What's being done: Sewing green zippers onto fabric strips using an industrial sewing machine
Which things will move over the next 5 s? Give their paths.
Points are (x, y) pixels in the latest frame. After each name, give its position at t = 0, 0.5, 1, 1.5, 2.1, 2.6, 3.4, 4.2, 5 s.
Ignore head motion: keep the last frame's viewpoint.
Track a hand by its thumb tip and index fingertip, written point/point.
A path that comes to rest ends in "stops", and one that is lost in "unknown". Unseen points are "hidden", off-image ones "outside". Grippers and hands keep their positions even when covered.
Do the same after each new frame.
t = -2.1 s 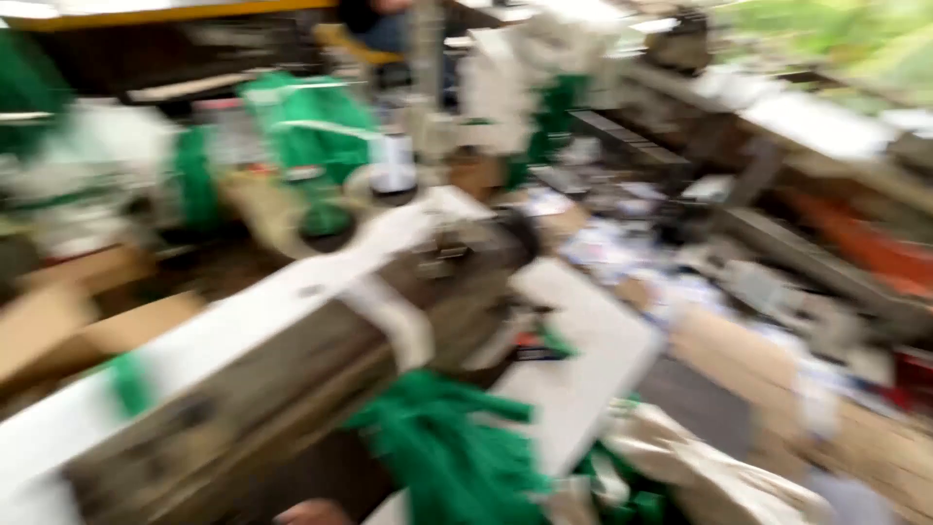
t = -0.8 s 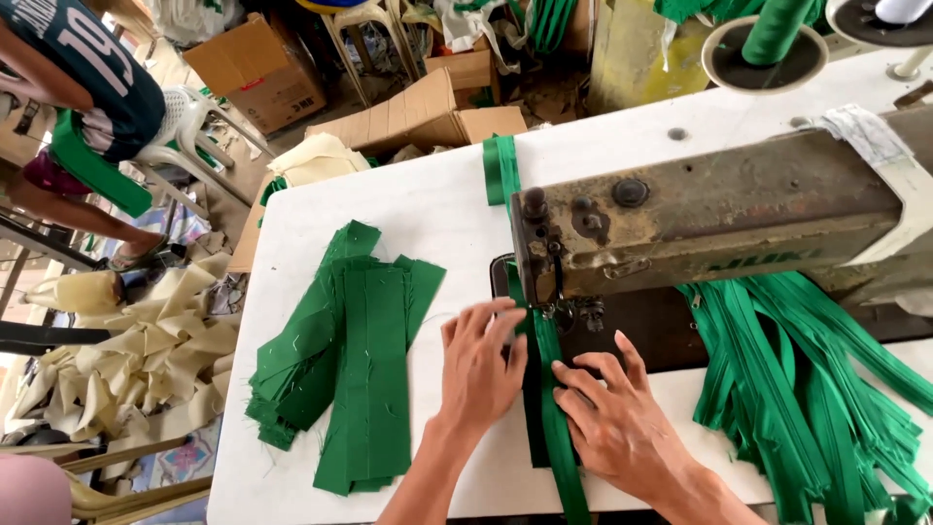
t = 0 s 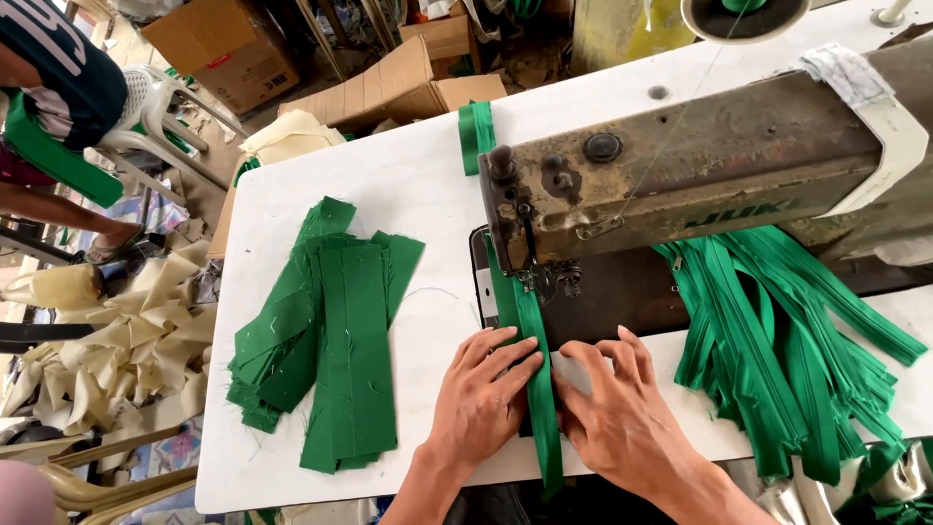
green zipper with fabric strip: (536, 365) (541, 368) (536, 359) (532, 325) (535, 332) (536, 329) (528, 296) (518, 293) (508, 278)
left hand: (524, 371)/(540, 356) (527, 382)/(540, 364) (515, 355)/(528, 325) (522, 333)/(526, 310) (519, 355)/(532, 333) (517, 355)/(530, 328) (527, 344)/(531, 316) (519, 338)/(529, 322) (523, 311)/(525, 306)
right hand: (561, 406)/(563, 382) (560, 411)/(542, 379) (560, 420)/(557, 396) (559, 380)/(553, 356) (567, 400)/(558, 381) (563, 399)/(555, 368) (572, 376)/(550, 340) (550, 326)/(542, 321) (546, 305)/(538, 306)

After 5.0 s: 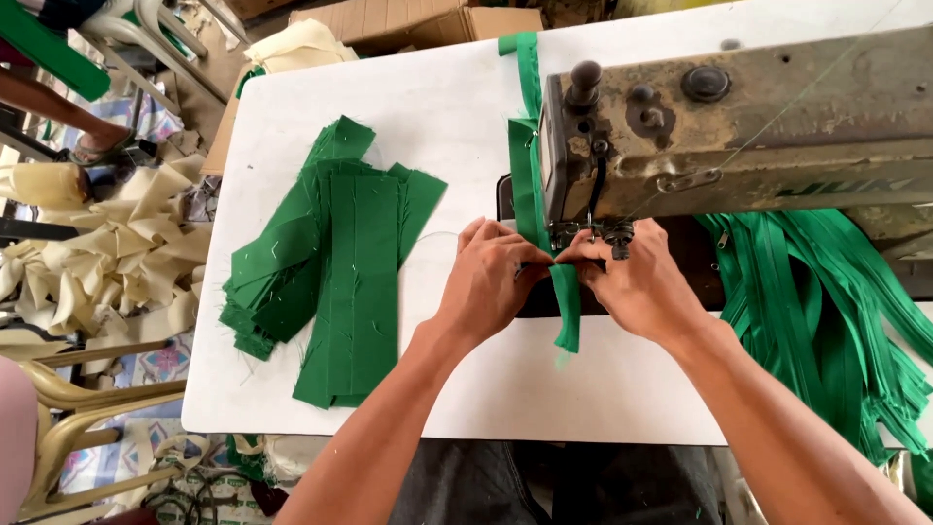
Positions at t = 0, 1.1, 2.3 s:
green zipper with fabric strip: (536, 233) (554, 255) (536, 225)
left hand: (547, 270)/(549, 266) (550, 345)/(556, 277) (548, 318)/(554, 251)
right hand: (574, 268)/(567, 267) (595, 335)/(567, 285) (575, 314)/(567, 254)

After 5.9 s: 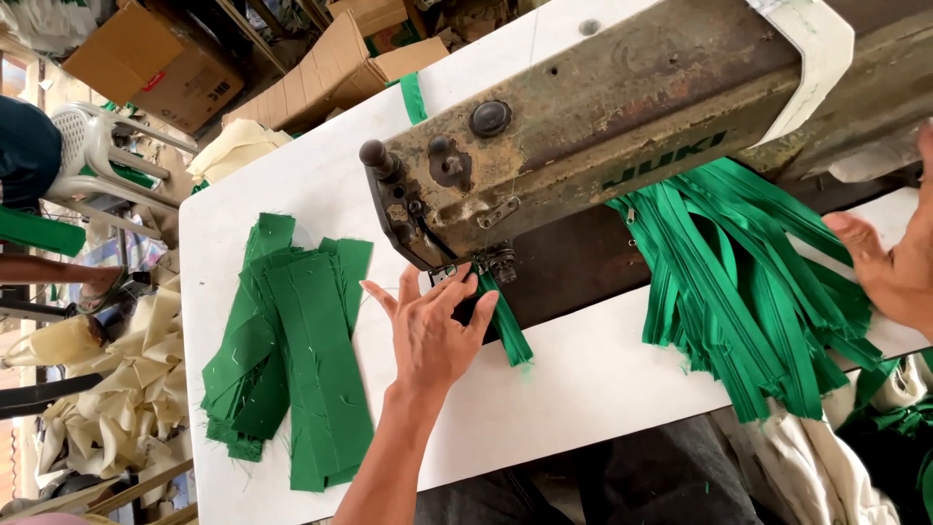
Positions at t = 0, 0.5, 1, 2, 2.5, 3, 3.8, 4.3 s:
green zipper with fabric strip: (481, 286) (485, 288) (484, 289) (405, 185) (394, 183) (410, 183) stops
green fabric strip: hidden hidden hidden hidden hidden (291, 372) (291, 372) (322, 353)
left hand: (495, 298)/(478, 291) (494, 305)/(477, 292) (485, 295)/(473, 281) (449, 242)/(433, 197) (456, 267)/(444, 221) (459, 261)/(450, 212) (308, 405)/(278, 374) (318, 291)/(287, 278)

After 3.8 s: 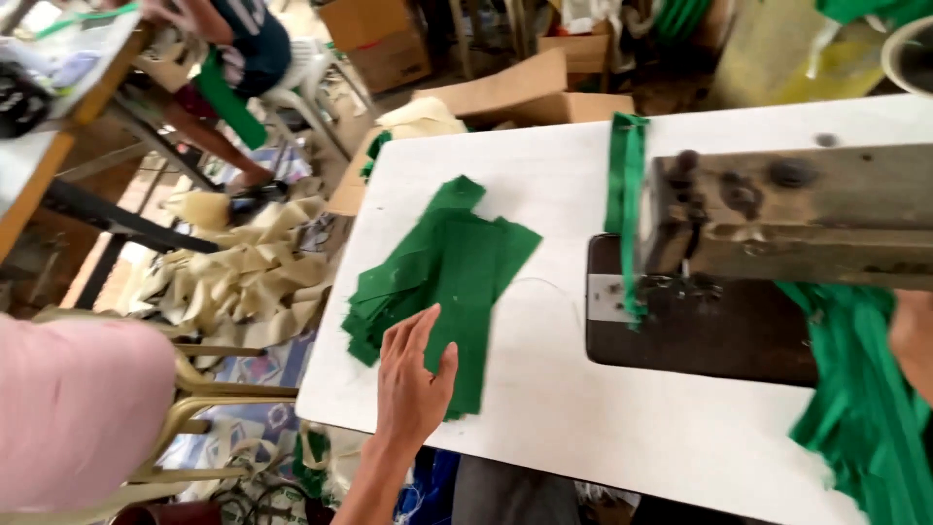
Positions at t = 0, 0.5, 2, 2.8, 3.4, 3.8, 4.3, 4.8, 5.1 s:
green fabric strip: (466, 314) (462, 311) (644, 459) (637, 458) (607, 414) (599, 407) (628, 409) stops
green zipper: hidden hidden (638, 476) (643, 474) (595, 433) (599, 429) (630, 431) stops
left hand: (451, 345)/(439, 308) (478, 261)/(458, 239) (629, 427)/(616, 373) (641, 411)/(606, 371) (610, 370)/(594, 336) (609, 368)/(589, 338) (661, 380)/(638, 342) (664, 380)/(652, 344) (658, 383)/(644, 351)

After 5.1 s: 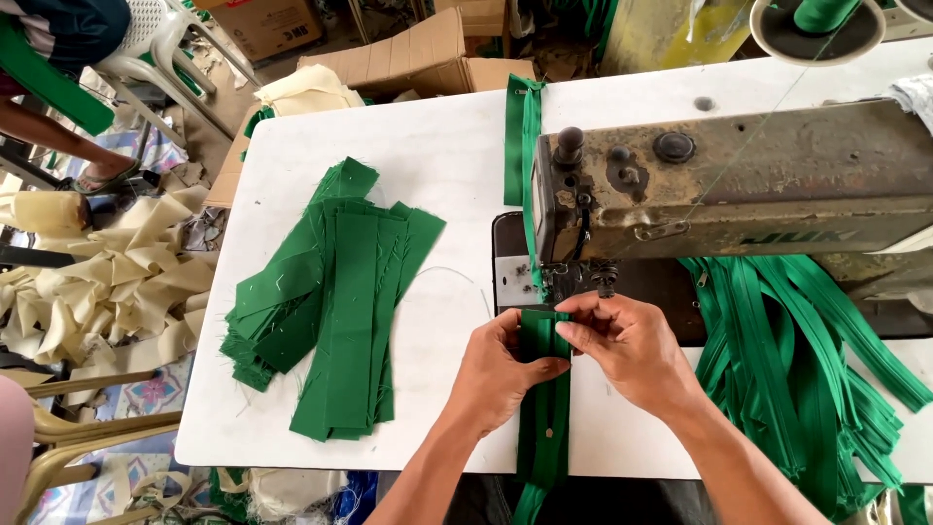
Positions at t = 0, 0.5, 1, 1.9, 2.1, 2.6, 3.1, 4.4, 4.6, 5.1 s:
green fabric strip: (541, 400) (539, 407) (537, 414) (542, 410) (545, 411) (550, 412) (549, 416) (554, 411) (550, 414) (558, 421)
green zipper: (550, 423) (547, 428) (544, 439) (552, 437) (554, 436) (561, 434) (561, 440) (580, 432) (575, 431) (572, 437)
left hand: (572, 367)/(557, 334) (571, 361)/(563, 346) (565, 369)/(569, 357) (567, 363)/(562, 360) (569, 364)/(565, 360) (564, 359)/(565, 349) (564, 364)/(566, 357) (559, 358)/(559, 350) (547, 340)/(544, 344) (541, 346)/(539, 345)
right hand: (570, 336)/(567, 311) (578, 332)/(554, 322) (578, 352)/(550, 338) (572, 353)/(574, 353) (570, 352)/(576, 364) (568, 349)/(574, 346) (567, 359)/(566, 342) (571, 373)/(566, 331) (566, 409)/(562, 352) (570, 429)/(575, 371)

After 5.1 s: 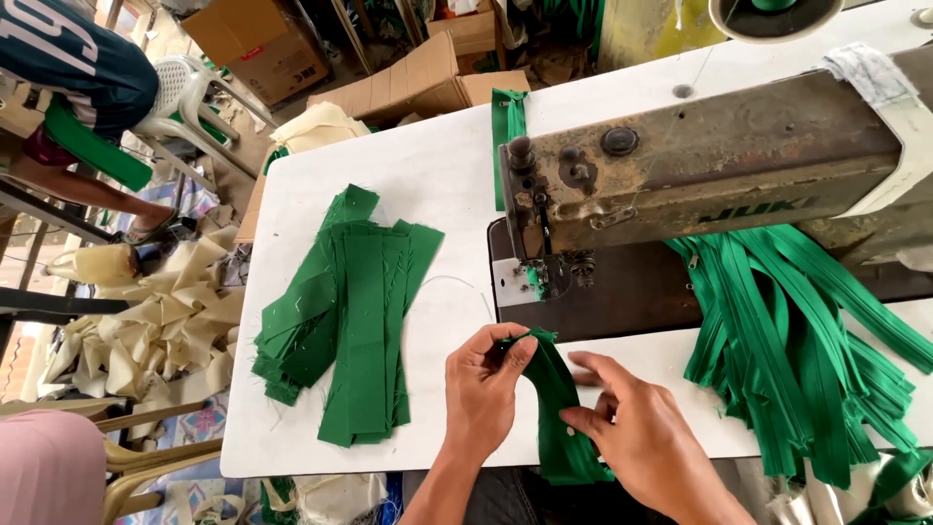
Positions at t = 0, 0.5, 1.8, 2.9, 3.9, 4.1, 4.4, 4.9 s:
green fabric strip: (555, 408) (556, 426) (553, 383) (553, 385) (552, 383) (547, 383) stops
green zipper: (570, 423) (568, 441) (559, 399) (558, 397) (562, 394) (557, 394) stops
left hand: (532, 339)/(531, 339) (542, 346)/(539, 352) (537, 323)/(539, 315) (541, 350)/(542, 326) (545, 352)/(542, 326) (540, 352)/(537, 326) (536, 355)/(544, 331) (540, 347)/(539, 321)
right hand: (568, 415)/(570, 360) (563, 435)/(575, 383) (550, 385)/(555, 357) (544, 289)/(558, 297) (569, 289)/(558, 301) (578, 298)/(561, 294) (547, 311)/(542, 322) (568, 324)/(553, 315)

